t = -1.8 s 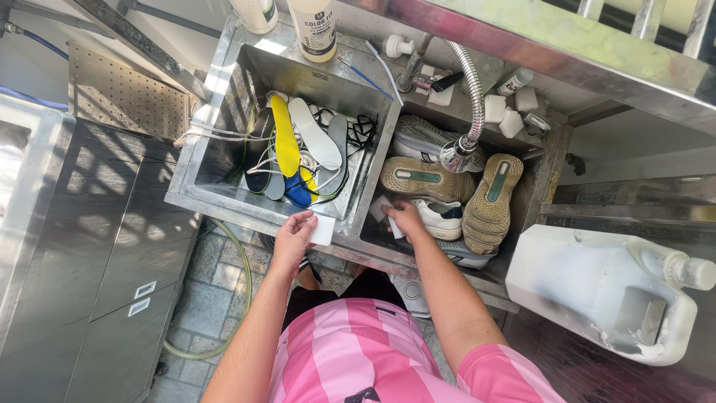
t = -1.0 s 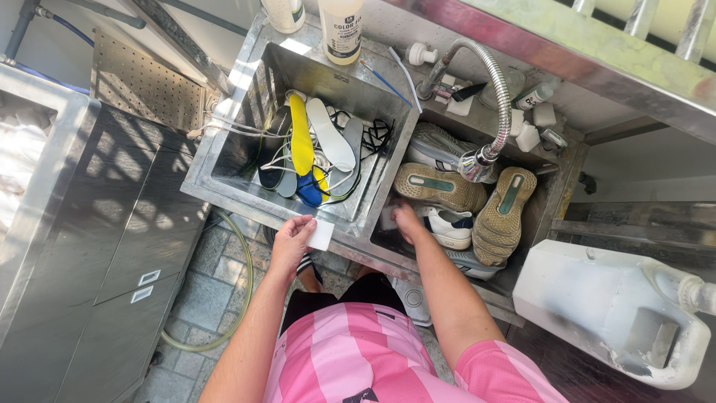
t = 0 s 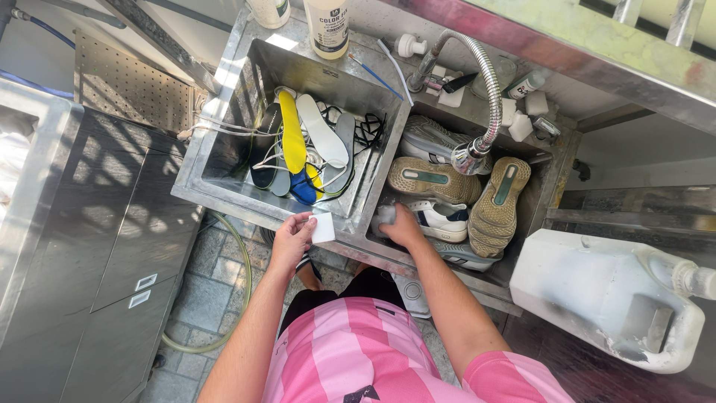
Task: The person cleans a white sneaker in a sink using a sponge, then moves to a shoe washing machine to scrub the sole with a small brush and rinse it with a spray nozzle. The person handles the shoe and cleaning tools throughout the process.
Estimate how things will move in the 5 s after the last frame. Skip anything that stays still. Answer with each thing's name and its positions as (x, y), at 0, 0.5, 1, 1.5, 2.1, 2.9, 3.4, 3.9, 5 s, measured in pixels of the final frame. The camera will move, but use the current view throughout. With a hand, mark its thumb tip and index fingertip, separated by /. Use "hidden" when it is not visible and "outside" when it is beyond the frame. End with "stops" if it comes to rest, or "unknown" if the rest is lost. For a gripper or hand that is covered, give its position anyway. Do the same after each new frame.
white sponge block: (383, 221) (379, 223) (388, 213) (434, 221) (434, 228) (410, 223) (405, 223) (404, 224) (410, 219)
white sponge block: hidden (386, 207) (400, 201) (450, 212) (453, 221) (425, 221) (420, 223) hidden hidden
left hand: (314, 221)/(312, 216) (306, 224)/(304, 219) (331, 223)/(323, 219) (395, 213)/(395, 209) (384, 224)/(383, 224) (395, 227)/(398, 214) (402, 230)/(393, 223) (401, 220)/(393, 217) (389, 217)/(392, 210)
right hand: (380, 225)/(397, 200) (377, 214)/(386, 209) (393, 206)/(400, 198) (447, 216)/(455, 205) (445, 226)/(452, 213) (413, 224)/(426, 215) (410, 224)/(415, 216) (409, 224)/(414, 217) (403, 228)/(415, 218)

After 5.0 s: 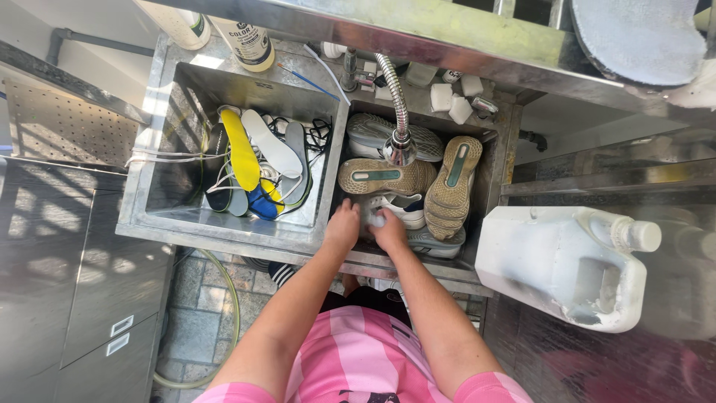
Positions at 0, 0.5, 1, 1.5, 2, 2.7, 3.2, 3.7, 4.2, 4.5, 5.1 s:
white sneaker with brown sole: (401, 209) (401, 209) (401, 209) (401, 209) (401, 209) (401, 209) (401, 209) (401, 209) (401, 209) (401, 209) (359, 215)
white sponge block: hidden hidden hidden hidden (213, 239) outside outside outside outside stops
white sponge block: (375, 218) (373, 224) (374, 218) (378, 204) (300, 202) (27, 181) (2, 182) outside outside stops
white sponge block: hidden hidden hidden hidden (283, 194) outside outside outside stops
left hand: (353, 220)/(355, 211) (355, 218)/(351, 200) (362, 223)/(359, 217) (363, 220)/(354, 211) (211, 239)/(200, 223) outside outside outside (13, 278)/outside (176, 268)/(170, 252) (244, 257)/(244, 249)
right hand: (369, 228)/(380, 216) (367, 232)/(372, 216) (366, 226)/(374, 210) (368, 208)/(377, 197) (293, 196)/(289, 182) outside outside outside (106, 236)/(113, 235) (321, 219)/(327, 227) (362, 217)/(371, 212)

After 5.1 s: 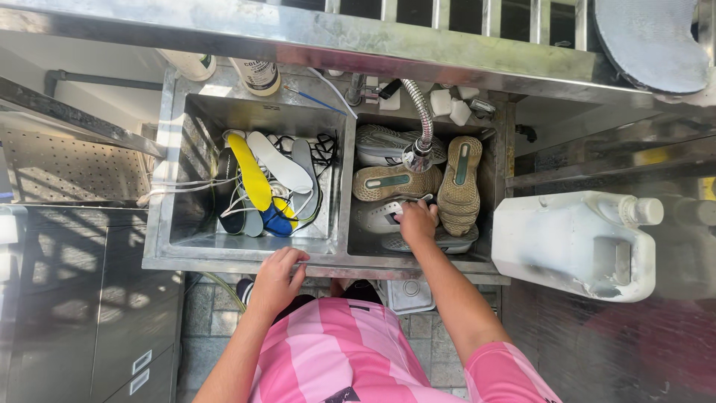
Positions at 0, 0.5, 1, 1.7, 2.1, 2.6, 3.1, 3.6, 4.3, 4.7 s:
white sneaker with brown sole: (394, 215) (398, 218) (389, 207) (293, 194) (267, 202) (151, 268) outside outside outside outside
left hand: (304, 267)/(303, 259) (298, 270)/(297, 261) (365, 208)/(364, 195) (241, 201)/(269, 177) (205, 217)/(237, 190) (118, 304)/(90, 285) outside outside outside outside
right hand: (395, 217)/(403, 211) (416, 206)/(422, 212) (437, 197)/(426, 197) (332, 230)/(341, 189) (308, 248)/(306, 189) (215, 302)/(195, 255) outside outside outside outside

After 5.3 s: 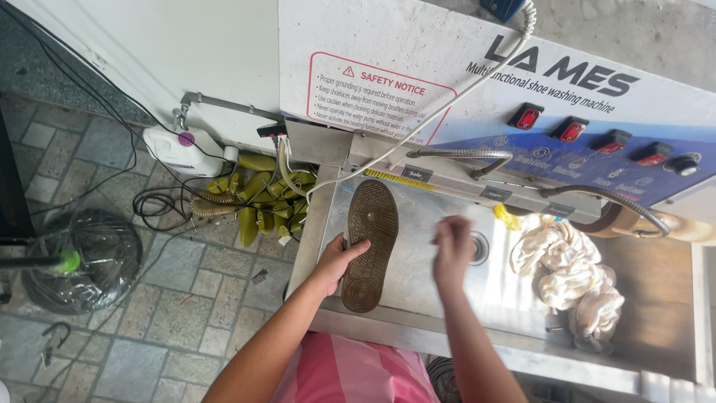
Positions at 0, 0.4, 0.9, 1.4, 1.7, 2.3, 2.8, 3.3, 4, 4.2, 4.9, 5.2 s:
white sneaker with brown sole: (369, 244) (383, 244) (380, 212) (385, 210) (387, 218) (384, 213) (389, 213) (377, 231) (392, 247) (393, 244) (384, 225) (394, 240)
left hand: (366, 243)/(367, 240) (380, 237)/(363, 212) (379, 199)/(379, 192) (384, 200)/(380, 186) (383, 219)/(380, 194) (381, 206)/(376, 188) (385, 207)/(381, 185) (372, 247)/(366, 219) (372, 223)/(373, 213) (369, 215)/(372, 211) (338, 216)/(354, 215) (354, 242)/(354, 221)
right hand: (443, 223)/(445, 222) (395, 243)/(387, 231) (392, 206)/(384, 200) (395, 198)/(389, 189) (394, 219)/(392, 198) (390, 210)/(389, 194) (394, 210)/(396, 192) (381, 250)/(383, 216) (409, 260)/(400, 234) (412, 249)/(403, 230) (429, 262)/(430, 222) (448, 264)/(434, 227)

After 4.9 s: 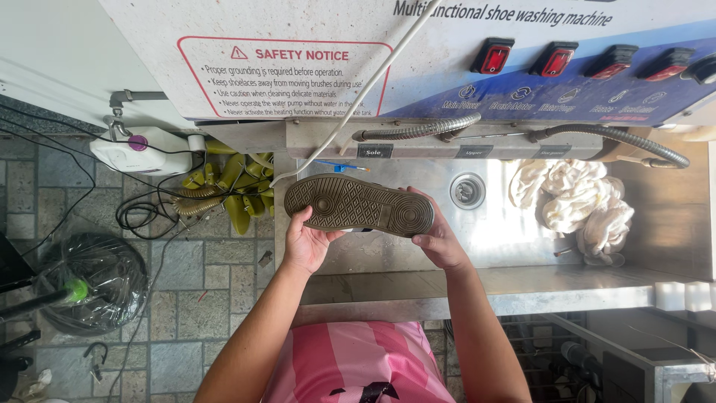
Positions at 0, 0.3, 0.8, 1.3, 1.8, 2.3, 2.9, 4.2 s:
white sneaker with brown sole: (359, 206) (374, 219) (354, 238) (344, 239) (344, 245) (323, 284) (324, 314) (331, 301)
thin metal pick: hidden hidden hidden hidden hidden (476, 150) (388, 290) (350, 277)
left hand: (307, 208)/(326, 200) (330, 233)/(327, 207) (336, 251)/(333, 235) (327, 251)/(324, 236) (328, 258)/(323, 244) (318, 313)/(300, 300) (310, 338)/(295, 326) (354, 313)/(304, 301)
right hand: (414, 241)/(410, 191) (437, 234)/(417, 192) (496, 116)/(501, 113) (476, 67)/(499, 79) (483, 155)/(487, 137) (492, 143)/(495, 145) (386, 277)/(374, 273) (337, 285)/(336, 284)

